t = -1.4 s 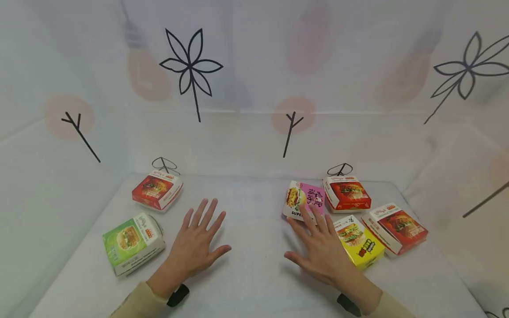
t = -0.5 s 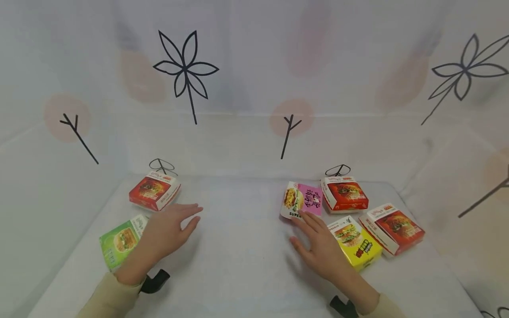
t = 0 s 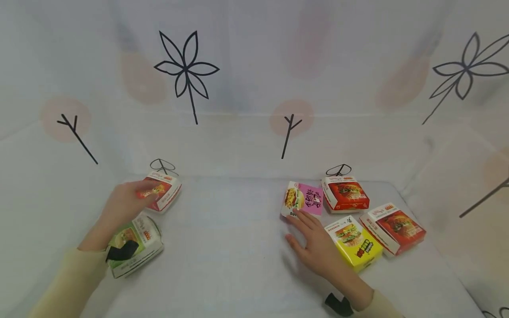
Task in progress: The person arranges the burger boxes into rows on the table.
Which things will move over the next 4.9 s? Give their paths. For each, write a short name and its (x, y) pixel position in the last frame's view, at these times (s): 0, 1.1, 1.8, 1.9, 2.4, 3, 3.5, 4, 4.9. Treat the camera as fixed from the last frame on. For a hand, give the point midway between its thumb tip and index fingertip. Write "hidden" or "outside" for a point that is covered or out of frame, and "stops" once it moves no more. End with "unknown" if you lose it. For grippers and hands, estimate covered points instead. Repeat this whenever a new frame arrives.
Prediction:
red and white burger box: (157, 191) (162, 192) (187, 196) (191, 198) (205, 199) (218, 199) (222, 201) (222, 201) (225, 198)
left hand: (164, 192) (160, 189) (187, 193) (190, 194) (204, 195) (217, 195) (222, 196) (222, 198) (216, 195)
right hand: (292, 228) (271, 227) (253, 210) (250, 207) (243, 201) (243, 194) (243, 193) (244, 192) (248, 194)

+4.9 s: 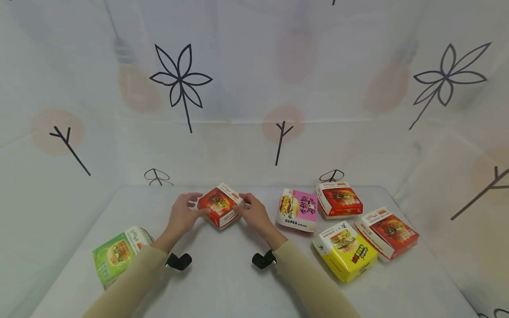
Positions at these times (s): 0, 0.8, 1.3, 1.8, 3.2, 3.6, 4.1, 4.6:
left hand: (211, 203) (220, 203) (220, 203) (214, 204) (218, 199) (216, 196) (221, 197) (220, 196)

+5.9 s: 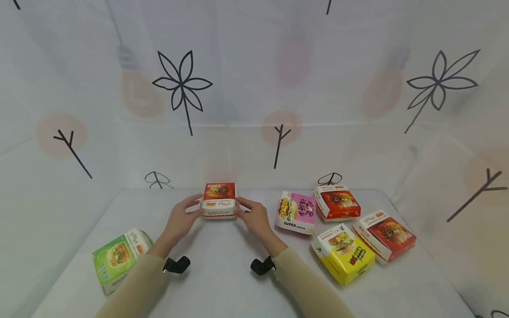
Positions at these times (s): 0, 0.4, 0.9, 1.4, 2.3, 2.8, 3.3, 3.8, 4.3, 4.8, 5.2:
green and white burger box: (122, 260) (122, 260) (122, 260) (127, 261) (172, 256) (197, 252) (214, 251) (216, 249) (215, 248) (214, 247) (212, 245)
left hand: (209, 202) (191, 211) (140, 232) (124, 246) (175, 242) (201, 238) (219, 238) (220, 237) (213, 239) (213, 247) (206, 247)
right hand: (241, 204) (242, 207) (237, 215) (234, 220) (234, 229) (231, 232) (230, 231) (232, 231) stops

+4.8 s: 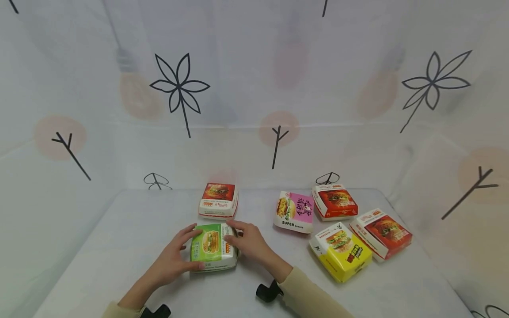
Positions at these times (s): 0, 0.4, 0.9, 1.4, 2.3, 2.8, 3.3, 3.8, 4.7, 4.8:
left hand: (212, 247) (205, 246) (203, 243) (207, 240) (204, 234) (210, 240) unknown
right hand: (231, 230) (232, 234) (233, 241) (230, 247) (226, 254) unknown

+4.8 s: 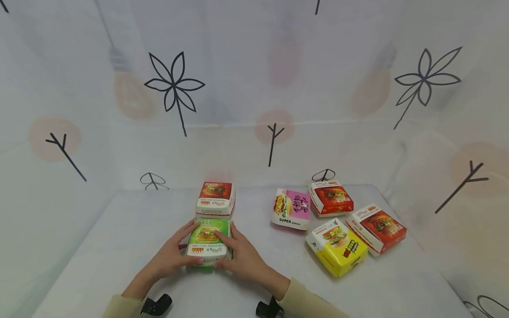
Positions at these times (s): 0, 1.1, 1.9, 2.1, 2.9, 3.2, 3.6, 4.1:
pink and white burger box: (290, 208) (290, 208) (290, 208) (290, 208) (288, 208) (285, 208) (277, 209) (269, 207)
right hand: (221, 247) (237, 230) (295, 196) (299, 196) (300, 200) (297, 201) (289, 203) (282, 201)

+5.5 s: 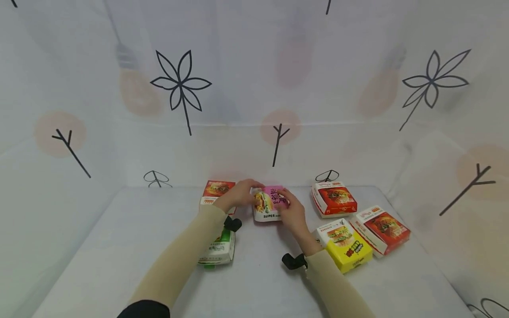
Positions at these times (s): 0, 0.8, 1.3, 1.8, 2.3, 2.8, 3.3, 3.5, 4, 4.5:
right hand: (284, 198) (287, 204) (283, 206) (285, 207) (287, 206) (290, 205) (289, 201) (290, 200) (292, 199) (306, 198)

